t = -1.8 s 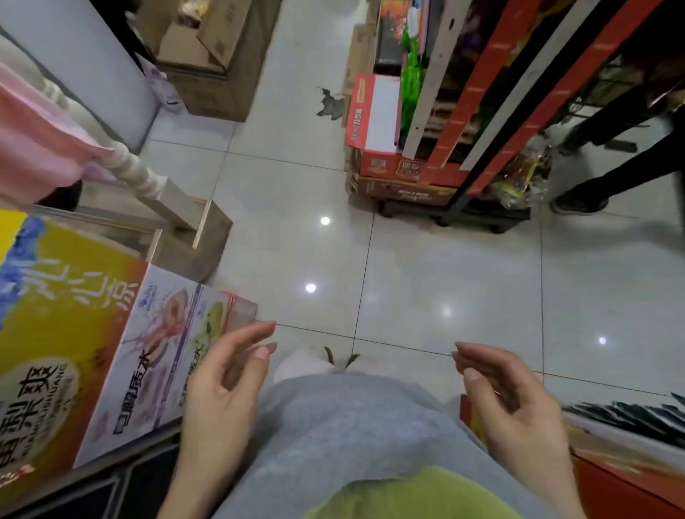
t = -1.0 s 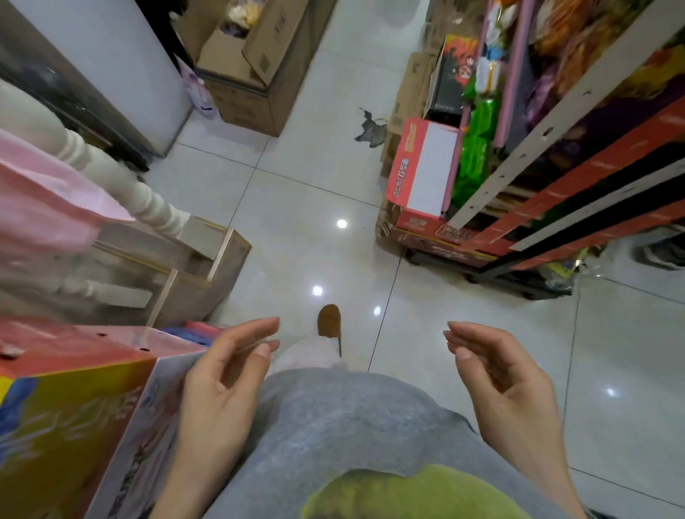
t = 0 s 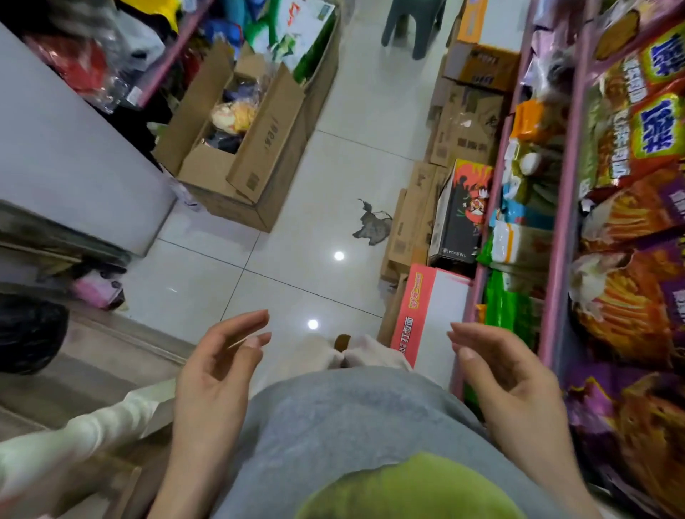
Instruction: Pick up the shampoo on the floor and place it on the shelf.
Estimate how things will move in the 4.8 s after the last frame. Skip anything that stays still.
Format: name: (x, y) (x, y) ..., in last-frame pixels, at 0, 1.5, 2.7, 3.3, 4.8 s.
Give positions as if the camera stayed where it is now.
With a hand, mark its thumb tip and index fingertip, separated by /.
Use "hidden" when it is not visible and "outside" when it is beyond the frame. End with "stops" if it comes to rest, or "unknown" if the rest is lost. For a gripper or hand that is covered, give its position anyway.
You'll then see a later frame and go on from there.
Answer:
left hand: (254, 340)/(265, 317) outside outside outside outside
right hand: (458, 354)/(448, 334) outside outside outside outside

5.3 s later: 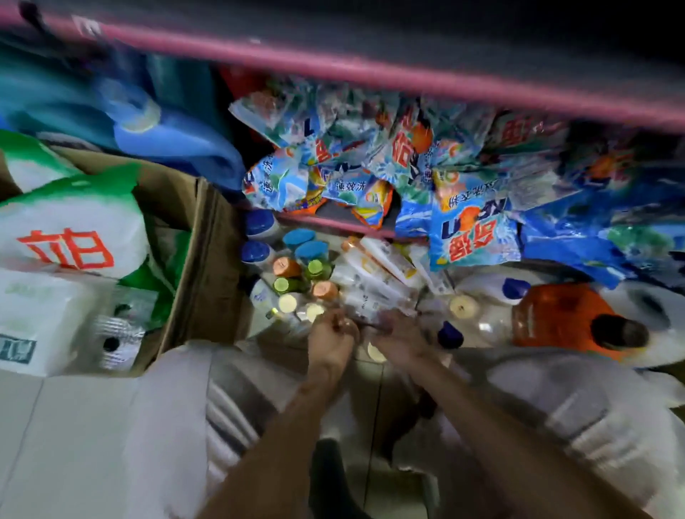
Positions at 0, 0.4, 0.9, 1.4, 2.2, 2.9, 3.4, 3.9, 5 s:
white pump shampoo bottle with pink flower: (407, 352) (407, 352) (407, 352) (407, 352) (410, 350) (402, 340) (354, 325) (356, 356) (229, 179)
white pump shampoo bottle with pink flower: (439, 332) (439, 332) (439, 332) (439, 332) (439, 332) (439, 332) (433, 334) (446, 359) outside
clear bottle with cream cap: (376, 350) (372, 344) (379, 336) (378, 345) (378, 344) hidden hidden hidden hidden
left hand: (346, 327)/(353, 315) (358, 345)/(359, 330) (387, 381)/(374, 332) (383, 383)/(370, 345) (305, 277)/(304, 251) (430, 350)/(424, 327) (376, 302)/(371, 295) (379, 353)/(382, 334) unknown
right hand: (364, 333)/(374, 326) (364, 354)/(370, 330) (370, 370)/(375, 339) (367, 371)/(377, 348) (406, 362)/(402, 336) (444, 283)/(435, 283) (438, 343)/(451, 333) (515, 356)/(514, 341) outside

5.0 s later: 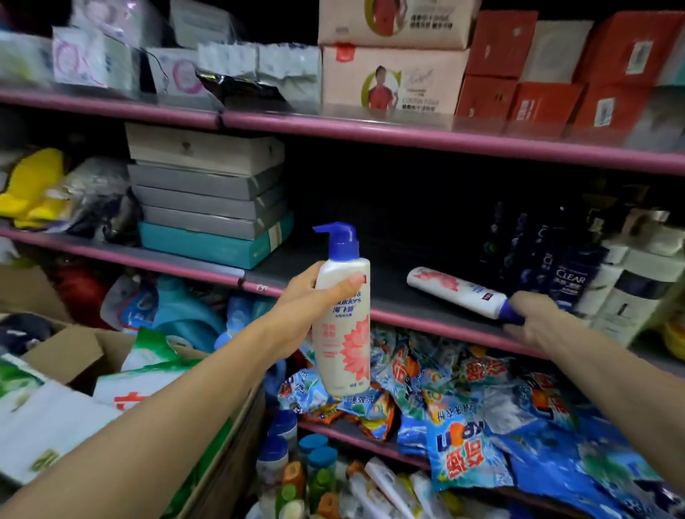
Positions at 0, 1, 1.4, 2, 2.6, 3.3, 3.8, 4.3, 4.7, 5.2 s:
white pump shampoo bottle with pink flower: (342, 321) (349, 348) (342, 358) (341, 359) (345, 373) (344, 352) (323, 242) (311, 218) (314, 206) (315, 201)
left hand: (362, 281)/(357, 270) (384, 308)/(372, 295) (378, 315)/(370, 303) (379, 326)/(373, 312) (383, 327)/(381, 323) (364, 340)/(370, 338) (355, 281)/(313, 246) (332, 251)/(301, 232) (332, 237)/(306, 225) (331, 229)/(305, 218)
right hand: (509, 304)/(507, 298) (353, 243)/(348, 244) (340, 276)/(342, 279) (341, 280)/(341, 279) (346, 283)/(342, 283) (348, 271)/(339, 270) (313, 210)/(325, 200) (304, 200)/(313, 190) (307, 168)/(313, 151) (307, 164)/(313, 148)

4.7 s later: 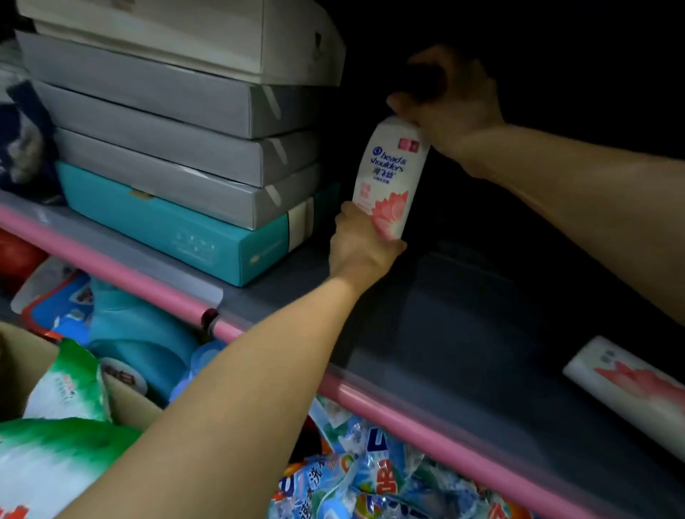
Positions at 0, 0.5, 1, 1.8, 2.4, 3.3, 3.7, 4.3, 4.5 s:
white pump shampoo bottle with pink flower: (390, 177) (387, 169) (386, 166) (419, 180) stops
white pump shampoo bottle with pink flower: (637, 394) (637, 394) (637, 394) (683, 435) (652, 388) outside outside outside outside
left hand: (408, 241)/(361, 212) (403, 225)/(360, 199) (403, 223)/(360, 197) outside outside unknown
right hand: (390, 90)/(408, 56) (387, 89)/(402, 58) (390, 90)/(409, 52) outside outside unknown

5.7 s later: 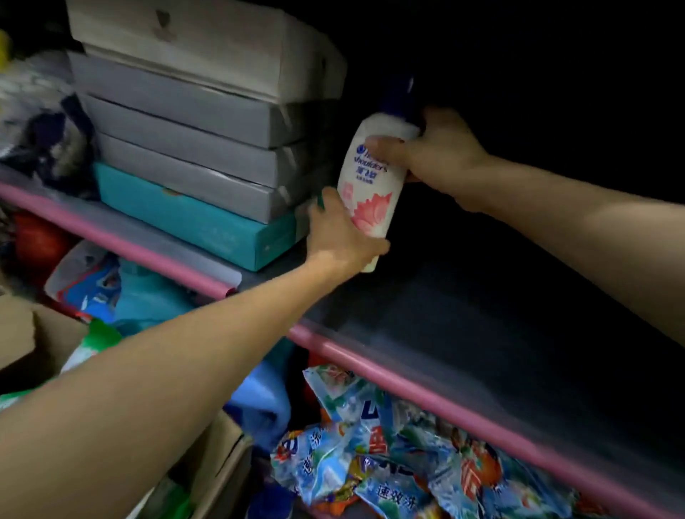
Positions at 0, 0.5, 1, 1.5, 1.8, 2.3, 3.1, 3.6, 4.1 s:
left hand: (390, 243)/(343, 200) (393, 226)/(354, 199) (390, 226)/(351, 199) (389, 226)/(350, 200) (389, 230)/(359, 215) (306, 516)/(323, 512) outside outside outside/(267, 517)
right hand: (363, 142)/(380, 122) (384, 139)/(413, 107) (382, 141)/(407, 121) (378, 144)/(401, 126) (399, 141)/(415, 140) outside/(349, 487) outside outside outside

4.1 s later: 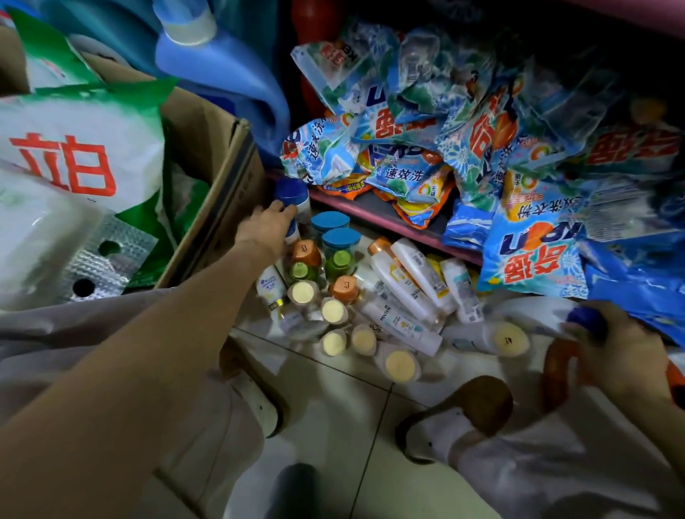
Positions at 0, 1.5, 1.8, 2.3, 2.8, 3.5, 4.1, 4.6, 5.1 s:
white shampoo bottle with blue flip cap and red label: (287, 232) outside outside hidden hidden hidden hidden hidden hidden

